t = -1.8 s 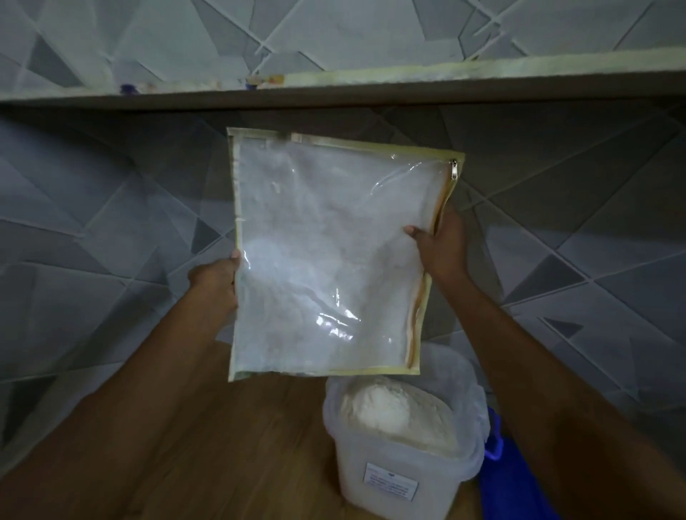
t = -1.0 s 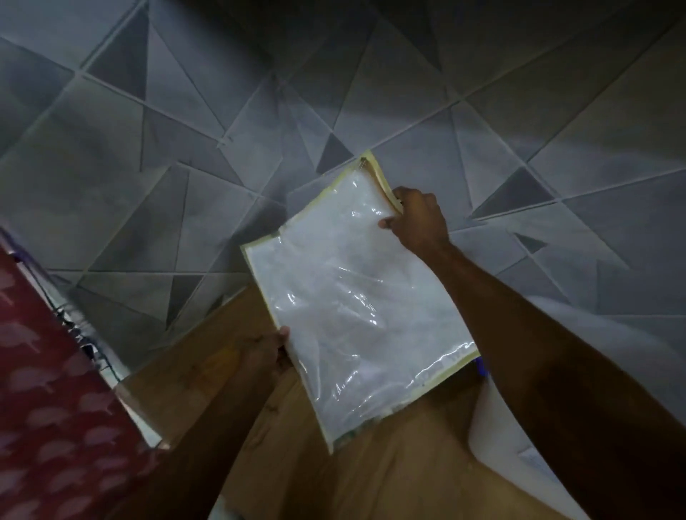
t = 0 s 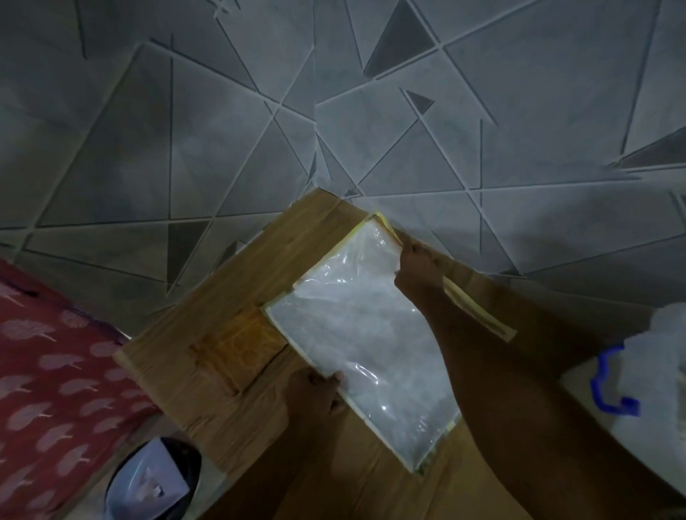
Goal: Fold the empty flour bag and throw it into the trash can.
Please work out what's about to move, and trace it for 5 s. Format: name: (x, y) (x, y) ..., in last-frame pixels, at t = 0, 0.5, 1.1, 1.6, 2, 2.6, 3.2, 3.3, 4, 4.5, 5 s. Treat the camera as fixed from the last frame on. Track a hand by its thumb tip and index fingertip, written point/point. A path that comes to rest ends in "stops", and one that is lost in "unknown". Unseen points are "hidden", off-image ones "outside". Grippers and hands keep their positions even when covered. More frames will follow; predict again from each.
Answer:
left hand: (341, 373)/(331, 391) (351, 371)/(346, 356) (463, 386)/(471, 375) outside outside outside outside outside outside outside outside
right hand: (402, 282)/(411, 252) (403, 326)/(409, 310) (526, 405)/(536, 395) outside outside outside outside outside outside outside outside

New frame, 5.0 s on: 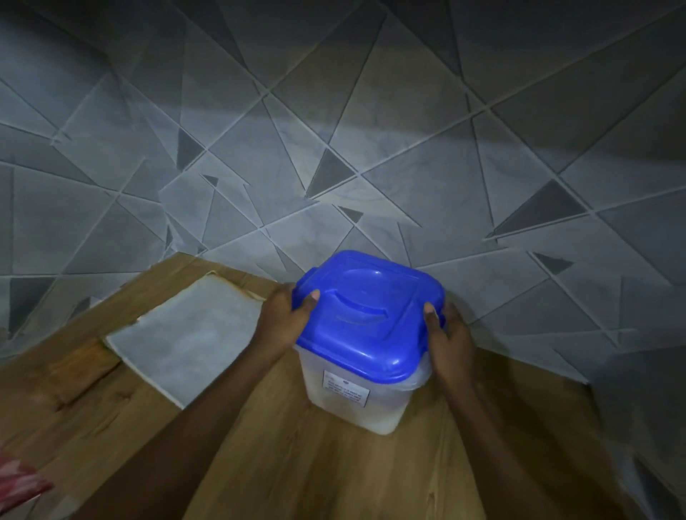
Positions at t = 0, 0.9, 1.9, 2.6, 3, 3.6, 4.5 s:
blue bucket lid: (367, 313) (370, 314) (369, 316) (372, 318) (374, 316) (374, 310) (396, 283)
translucent plastic bucket: (359, 386) (359, 386) (359, 386) (359, 386) (359, 386) (358, 388) (383, 353)
left hand: (319, 290)/(305, 290) (309, 282)/(308, 305) (316, 284)/(313, 285) (330, 281)/(313, 285) (327, 276)/(312, 283) (329, 296)/(305, 276) (354, 275)/(333, 260)
right hand: (429, 301)/(431, 301) (446, 316)/(436, 336) (419, 298)/(441, 317) (418, 299)/(437, 314) (420, 297)/(441, 315) (411, 318)/(451, 308) (430, 294)/(459, 298)

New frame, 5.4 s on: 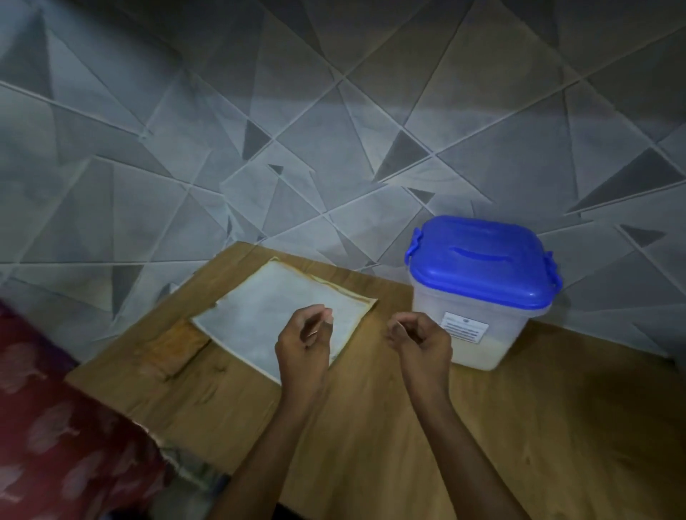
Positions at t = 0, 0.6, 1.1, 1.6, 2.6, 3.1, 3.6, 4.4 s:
flour bag: (277, 316) (277, 316) (285, 320) (285, 318) (313, 329) (310, 338) (308, 314) (282, 324)
left hand: (329, 318)/(329, 310) (245, 308)/(246, 302) (228, 317)/(231, 299) (234, 283)/(231, 284) (305, 330)/(307, 331) (287, 321)/(281, 321) (271, 319)/(278, 311) (245, 348)/(251, 340)
right hand: (395, 327)/(393, 321) (318, 326)/(315, 324) (325, 346)/(335, 341) (328, 343)/(337, 336) (334, 341)/(350, 336) (334, 338)/(344, 323) (336, 334)/(336, 321) (312, 366)/(307, 356)

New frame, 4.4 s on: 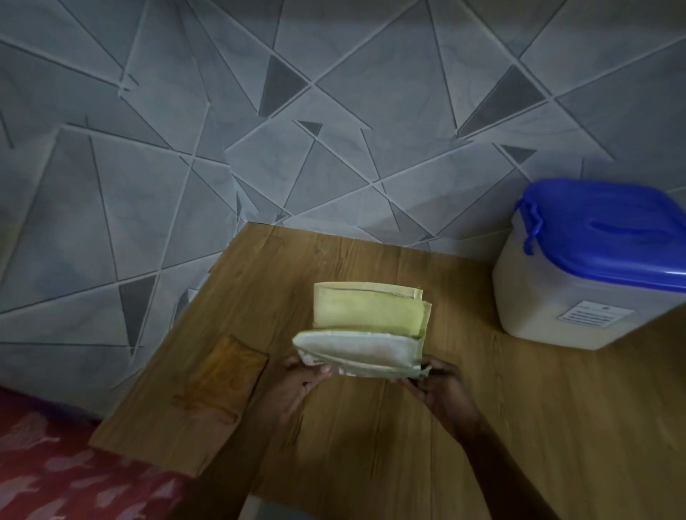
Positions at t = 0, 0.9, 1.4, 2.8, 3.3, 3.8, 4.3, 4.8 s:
flour bag: (364, 335) (348, 392) (240, 511) outside outside outside outside outside
left hand: (328, 373)/(329, 359) (312, 437)/(298, 411) outside outside outside outside outside outside
right hand: (417, 383)/(404, 369) (392, 402)/(382, 382) (292, 498)/(276, 464) outside unknown

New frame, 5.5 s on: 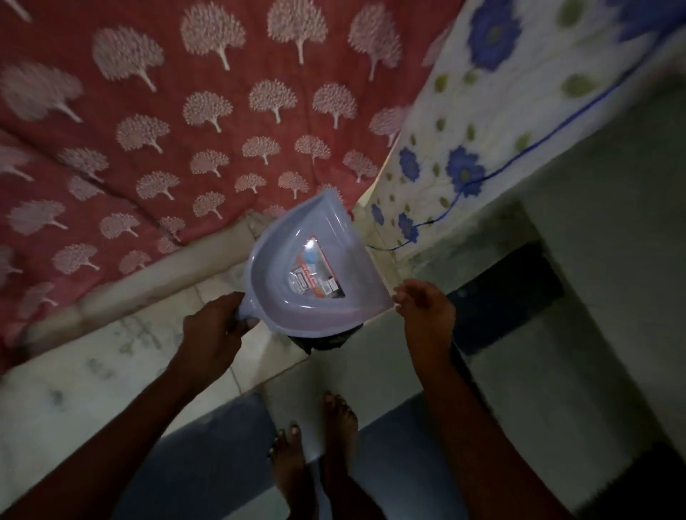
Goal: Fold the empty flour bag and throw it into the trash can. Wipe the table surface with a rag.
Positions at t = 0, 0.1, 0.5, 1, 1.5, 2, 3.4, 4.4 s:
lavender plastic dustpan: (314, 268) (335, 268) (569, 407) outside outside outside outside outside
left hand: (254, 315)/(256, 309) (254, 322)/(259, 311) outside/(349, 512) outside outside/(613, 514) (622, 432)/(637, 404) outside outside
right hand: (401, 300)/(402, 289) (437, 308)/(437, 293) outside unknown

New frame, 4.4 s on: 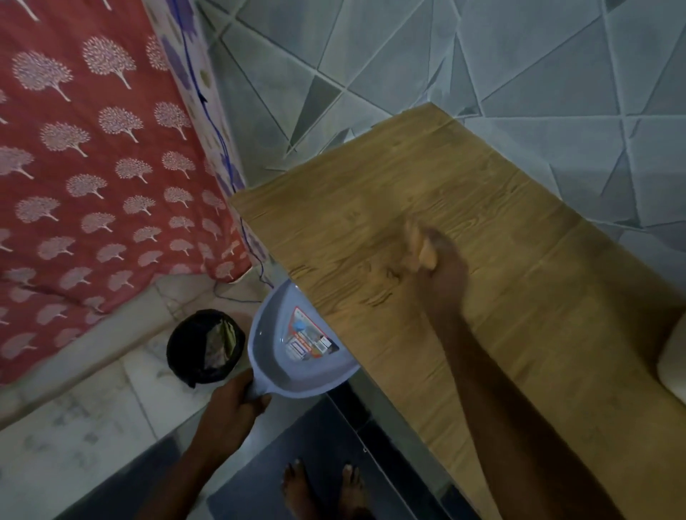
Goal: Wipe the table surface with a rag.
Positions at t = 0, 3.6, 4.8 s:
lavender plastic dustpan: (300, 343) (402, 450) (434, 501)
orange rag: (420, 249) (491, 423) hidden
left hand: (266, 401)/(272, 385) (394, 503)/(391, 500) outside
right hand: (422, 259)/(425, 240) (513, 445)/(482, 406) unknown

